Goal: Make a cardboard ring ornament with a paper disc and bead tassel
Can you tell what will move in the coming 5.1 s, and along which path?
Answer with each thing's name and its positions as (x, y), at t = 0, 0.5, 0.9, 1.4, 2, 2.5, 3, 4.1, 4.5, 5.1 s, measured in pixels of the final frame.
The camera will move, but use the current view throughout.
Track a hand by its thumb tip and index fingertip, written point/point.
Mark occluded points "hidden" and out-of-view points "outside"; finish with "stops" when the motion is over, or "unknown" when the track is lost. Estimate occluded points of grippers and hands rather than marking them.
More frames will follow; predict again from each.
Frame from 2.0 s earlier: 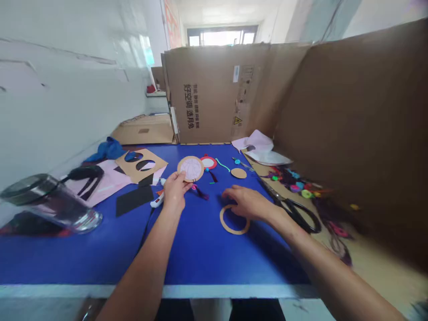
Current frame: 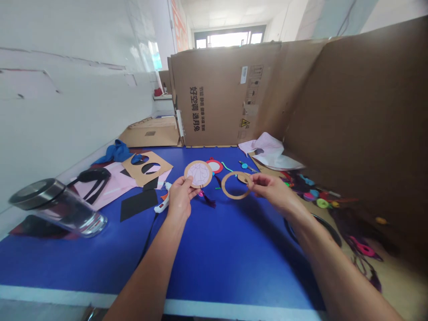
paper disc ornament with pink bead tassel: (198, 174) (201, 175) (203, 174) (187, 166) (222, 183) stops
brown cardboard ring: (237, 185) (237, 178) (239, 174) (258, 161) (229, 179) (227, 183) stops
left hand: (195, 174)/(192, 178) (197, 174)/(194, 179) (195, 175)/(195, 178) (182, 169)/(180, 168) (215, 179)/(214, 181) (215, 181)/(216, 182) (216, 182)/(220, 183) stops
right hand: (244, 186)/(247, 184) (244, 184)/(249, 183) (246, 179)/(250, 180) (264, 168)/(268, 167) (241, 178)/(243, 180) (238, 180)/(242, 184) (238, 181)/(242, 184) (237, 181)/(240, 186) (238, 180)/(240, 182) (235, 182)/(237, 189)

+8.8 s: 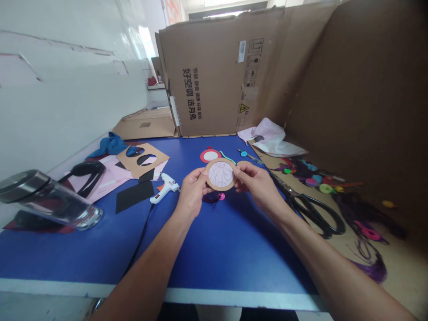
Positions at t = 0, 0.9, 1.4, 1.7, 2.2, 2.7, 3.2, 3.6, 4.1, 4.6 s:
paper disc ornament with pink bead tassel: (221, 175) (220, 175) (220, 176) (221, 175) (187, 154) (187, 154) (191, 157) (187, 156) (193, 158) (207, 165)
brown cardboard ring: (221, 175) (220, 175) (220, 176) (221, 175) (187, 154) (187, 154) (191, 157) (187, 156) (193, 158) (207, 165)
left hand: (212, 167)/(212, 172) (215, 171)/(213, 171) (216, 171)/(213, 171) (217, 172)/(214, 174) (181, 155)/(178, 156) (180, 155)/(178, 157) (184, 157)/(182, 157) (181, 155)/(178, 157) (188, 158)/(186, 159) (200, 164)/(199, 166)
right hand: (231, 169)/(233, 175) (230, 170)/(233, 175) (230, 170)/(233, 176) (230, 170)/(233, 176) (239, 165)/(240, 170) (239, 166)/(240, 171) (240, 167)/(239, 171) (246, 163)/(244, 168) (244, 164)/(242, 169) (234, 166)/(233, 171)

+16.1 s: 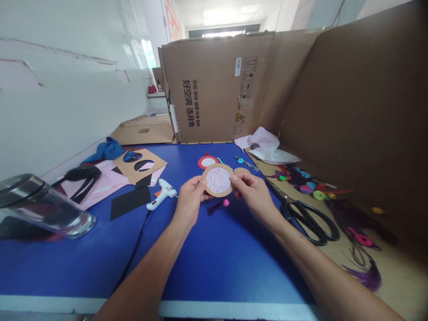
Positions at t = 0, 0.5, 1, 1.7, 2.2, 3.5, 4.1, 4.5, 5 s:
right hand: (229, 175)/(232, 187) (231, 174)/(234, 188) (238, 170)/(234, 184) (228, 176)/(231, 188) (229, 177)/(230, 187) (229, 176)/(231, 187) (236, 171)/(234, 179) (225, 182)/(229, 178) (225, 182)/(229, 177)

